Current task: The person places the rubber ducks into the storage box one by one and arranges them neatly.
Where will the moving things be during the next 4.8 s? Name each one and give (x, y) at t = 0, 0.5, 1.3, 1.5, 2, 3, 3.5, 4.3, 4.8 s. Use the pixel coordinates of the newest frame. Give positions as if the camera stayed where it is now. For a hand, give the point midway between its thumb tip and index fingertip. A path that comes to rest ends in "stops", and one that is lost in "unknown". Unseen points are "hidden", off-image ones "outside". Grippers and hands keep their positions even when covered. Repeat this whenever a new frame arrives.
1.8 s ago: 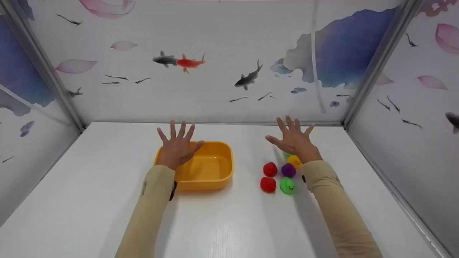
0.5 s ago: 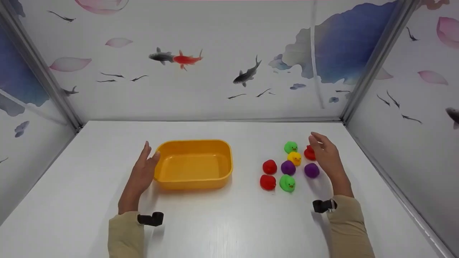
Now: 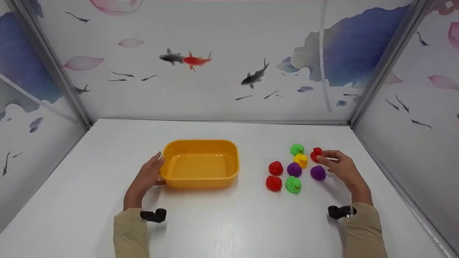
purple rubber duck: (318, 173) (317, 173) (315, 172) (317, 166) (315, 156) (277, 145) (256, 140) (206, 148) (194, 147)
right hand: (321, 155) (319, 168) (316, 169) (318, 164) (316, 154) (279, 143) (257, 139) (207, 147) (194, 147)

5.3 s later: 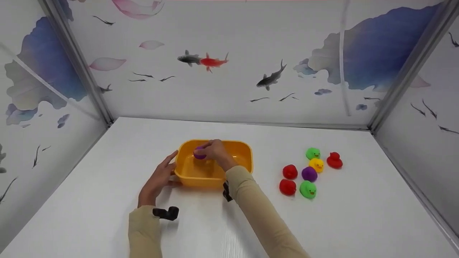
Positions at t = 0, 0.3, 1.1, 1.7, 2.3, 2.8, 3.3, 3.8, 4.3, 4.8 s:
right hand: (201, 151) (196, 155) (204, 150) (226, 150) (277, 132) (315, 134) (320, 140) (319, 145) (318, 148) (319, 149)

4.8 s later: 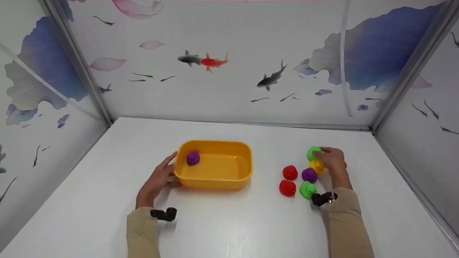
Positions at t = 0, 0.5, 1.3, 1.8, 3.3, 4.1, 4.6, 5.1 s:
green rubber duck: (313, 153) (304, 142) (258, 128) (231, 136) (207, 159) stops
right hand: (320, 150) (307, 138) (260, 126) (232, 134) (211, 157) (253, 144) (295, 135) (339, 132)

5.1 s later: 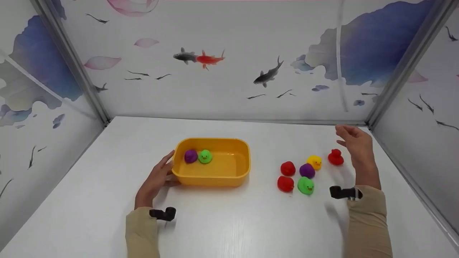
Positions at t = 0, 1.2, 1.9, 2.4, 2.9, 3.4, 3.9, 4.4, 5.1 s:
red rubber duck: (336, 157) (335, 158) (335, 157) (335, 157) (336, 150) (329, 138) (311, 136) (288, 139) (264, 144)
right hand: (336, 127) (340, 149) (340, 150) (339, 153) (340, 146) (333, 133) (313, 131) (289, 135) (265, 140)

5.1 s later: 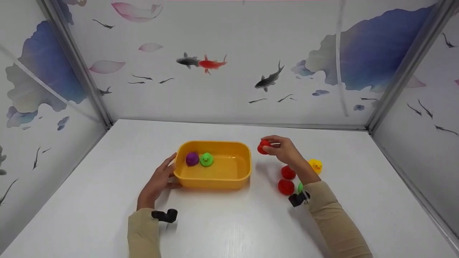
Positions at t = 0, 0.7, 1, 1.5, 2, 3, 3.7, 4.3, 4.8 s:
red rubber duck: (265, 147) (240, 142) (227, 147) (220, 158) stops
right hand: (266, 144) (240, 142) (228, 146) (222, 157) (223, 157) (262, 145) (306, 140) (318, 150) (317, 159)

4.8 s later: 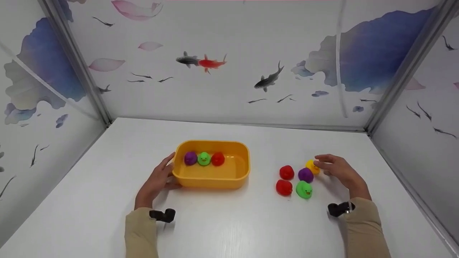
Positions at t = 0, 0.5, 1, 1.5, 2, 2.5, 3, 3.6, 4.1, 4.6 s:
yellow rubber duck: (313, 167) (313, 167) (312, 165) (312, 156) (301, 148) (277, 143) (251, 148) (236, 154) (232, 157) (233, 158)
right hand: (316, 160) (316, 165) (315, 164) (314, 154) (303, 144) (279, 141) (253, 145) (238, 152) (234, 155) (235, 156)

